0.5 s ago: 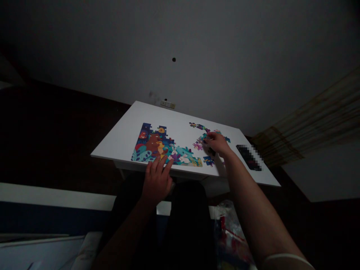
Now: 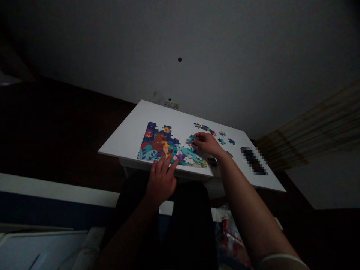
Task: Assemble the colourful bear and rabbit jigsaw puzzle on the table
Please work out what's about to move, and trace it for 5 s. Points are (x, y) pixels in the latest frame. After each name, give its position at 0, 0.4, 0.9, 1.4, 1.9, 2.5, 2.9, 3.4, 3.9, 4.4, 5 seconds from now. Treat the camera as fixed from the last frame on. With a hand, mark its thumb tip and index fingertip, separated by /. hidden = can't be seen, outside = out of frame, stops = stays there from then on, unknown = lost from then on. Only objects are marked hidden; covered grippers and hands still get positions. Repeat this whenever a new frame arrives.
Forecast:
teal and navy puzzle piece: (191, 140) (186, 140) (183, 141) (183, 142) (183, 142) (186, 144) (184, 139) (182, 140) (182, 142) (184, 142) (177, 135)
right hand: (192, 141)/(192, 139) (187, 142)/(185, 137) (183, 142)/(182, 141) (184, 144)/(181, 143) (184, 145)/(182, 143) (182, 147)/(185, 143) (184, 142)/(184, 138) (182, 143)/(182, 141) (182, 143)/(180, 142) (182, 146)/(183, 142) (178, 134)/(178, 135)

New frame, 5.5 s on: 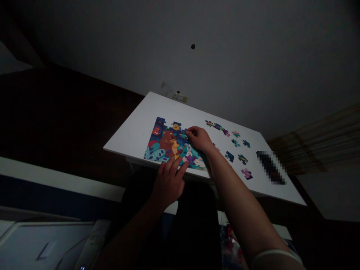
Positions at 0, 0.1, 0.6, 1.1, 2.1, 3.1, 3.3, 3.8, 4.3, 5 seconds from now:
teal and navy puzzle piece: (184, 135) (184, 135) (203, 134) stops
navy puzzle piece with orange patch: (209, 123) (209, 123) (209, 123) (209, 123) (209, 123) (210, 129) (207, 127) (187, 132) stops
green and purple puzzle piece: (220, 127) (220, 127) (220, 127) (220, 127) (222, 133) hidden hidden (223, 137) stops
right hand: (186, 132)/(185, 133) (186, 132)/(185, 133) (205, 133)/(205, 134) (237, 144)/(235, 144) (217, 136)/(217, 132) (207, 131)/(206, 128) (203, 126)/(205, 122) (182, 131)/(185, 129) (182, 135)/(180, 129) (179, 154)/(175, 142)

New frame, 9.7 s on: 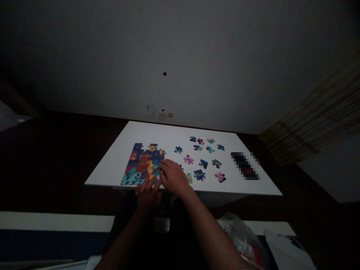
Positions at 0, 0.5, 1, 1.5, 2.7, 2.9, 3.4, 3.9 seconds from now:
right hand: (161, 172)/(154, 169) (160, 172)/(155, 169) (160, 172)/(155, 168) (161, 172)/(153, 168) (204, 167)/(205, 163) (203, 165)/(203, 162) (209, 155)/(207, 153) (200, 144)/(202, 144)

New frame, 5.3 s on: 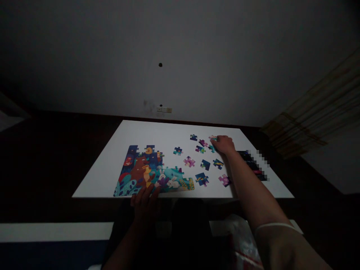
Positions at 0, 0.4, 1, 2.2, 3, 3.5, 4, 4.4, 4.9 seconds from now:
blue puzzle piece with yellow stripe: (218, 164) (218, 164) (218, 164) (184, 149) (162, 146) stops
pink and teal puzzle piece: (213, 140) (210, 143) (209, 146) hidden (211, 146) stops
left hand: (156, 197)/(159, 186) (156, 198)/(159, 186) (155, 198)/(160, 185) (156, 200)/(162, 187) (161, 201)/(166, 189) (162, 200)/(166, 190) (161, 200)/(166, 191) (164, 202)/(170, 194) (163, 200)/(167, 191)
right hand: (212, 140)/(217, 140) (212, 147)/(214, 144) (212, 150)/(213, 144) (182, 152)/(181, 147) (161, 148)/(158, 147) unknown

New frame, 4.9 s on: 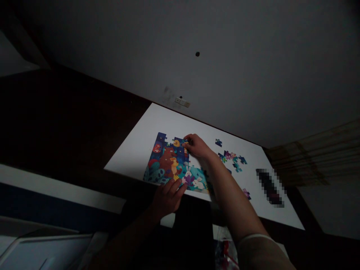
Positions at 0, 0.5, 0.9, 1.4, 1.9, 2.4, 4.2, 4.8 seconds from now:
blue puzzle piece with yellow stripe: (186, 143) (184, 141) (187, 141) (260, 186) (251, 180) (243, 176) (241, 176) hidden
left hand: (179, 193)/(186, 186) (176, 192)/(184, 182) (175, 192)/(183, 181) (173, 191)/(180, 180) (173, 187)/(180, 181) (173, 186)/(180, 180) (171, 189)/(180, 181) (170, 192)/(182, 181)
right hand: (183, 145)/(183, 141) (181, 143)/(183, 141) (187, 141)/(188, 140) (264, 186)/(263, 182) unknown

